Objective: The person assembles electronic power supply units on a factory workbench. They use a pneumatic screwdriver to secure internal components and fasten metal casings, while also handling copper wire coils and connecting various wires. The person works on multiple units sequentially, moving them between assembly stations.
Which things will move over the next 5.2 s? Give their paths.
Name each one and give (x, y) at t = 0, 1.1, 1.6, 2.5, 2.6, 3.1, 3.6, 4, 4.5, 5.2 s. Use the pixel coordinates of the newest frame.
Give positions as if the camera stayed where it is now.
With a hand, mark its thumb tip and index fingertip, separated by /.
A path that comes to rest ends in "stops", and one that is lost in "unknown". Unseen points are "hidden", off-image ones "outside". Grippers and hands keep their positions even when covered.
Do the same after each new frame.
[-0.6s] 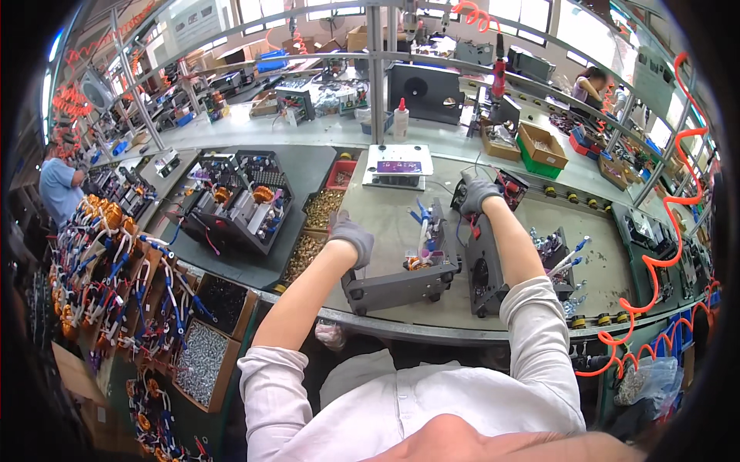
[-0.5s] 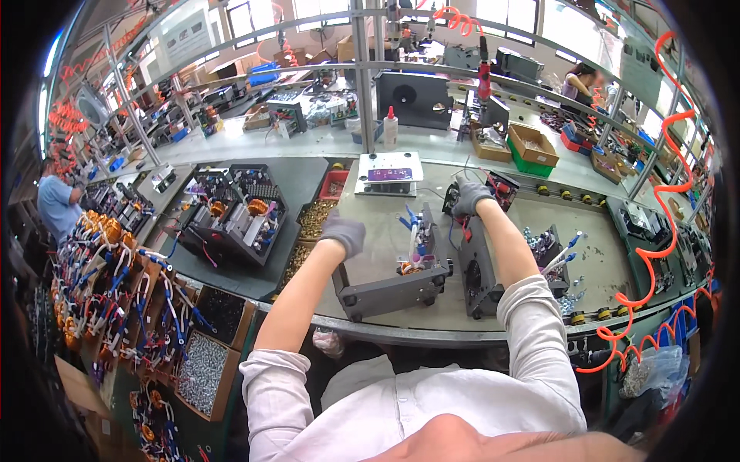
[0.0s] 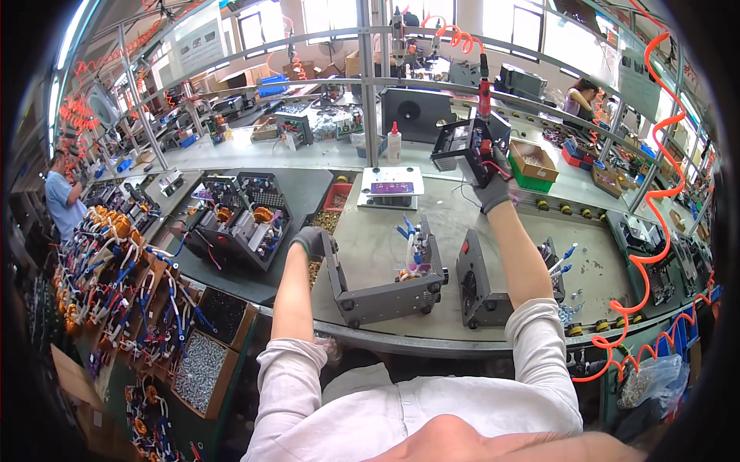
black power module with purple circuit board: (465, 148) (367, 210) (338, 191) (372, 269) (373, 270) (374, 271) (368, 283) (370, 257) stops
open dark grey metal chassis with wires: (390, 289) (390, 289) (390, 289) (390, 289) (390, 289) (390, 289) (390, 289) (388, 289) (380, 278) (378, 269)
left hand: (325, 251)/(325, 247) (334, 205)/(344, 197) (294, 203)/(309, 186) (370, 279)/(365, 256) (369, 279)/(364, 255) (372, 284)/(370, 261) (388, 280)/(377, 279) (396, 297)/(378, 278) (386, 292)/(358, 273) (388, 276)/(361, 264)
right hand: (491, 148)/(477, 144) (413, 180)/(405, 149) (403, 171)/(388, 174) (407, 235)/(402, 229) (407, 234)/(401, 229) (409, 235)/(400, 228) (407, 236)/(397, 226) (401, 237)/(394, 225) (472, 181)/(475, 170) (478, 185)/(484, 185)

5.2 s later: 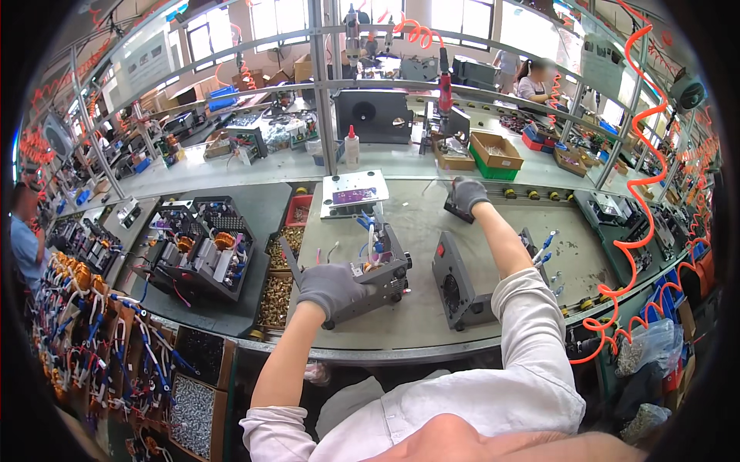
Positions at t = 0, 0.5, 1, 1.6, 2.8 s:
black power module with purple circuit board: (460, 202) (457, 168) (473, 222) (490, 274) (474, 290)
left hand: (371, 290)/(341, 280) (377, 217)/(398, 215) (416, 209)/(440, 202) (492, 276)/(474, 254) (479, 307)/(465, 289)
right hand: (450, 184)/(457, 183) (499, 120)/(497, 140) (500, 207)/(484, 207) (513, 313)/(514, 317) (501, 291)/(503, 292)

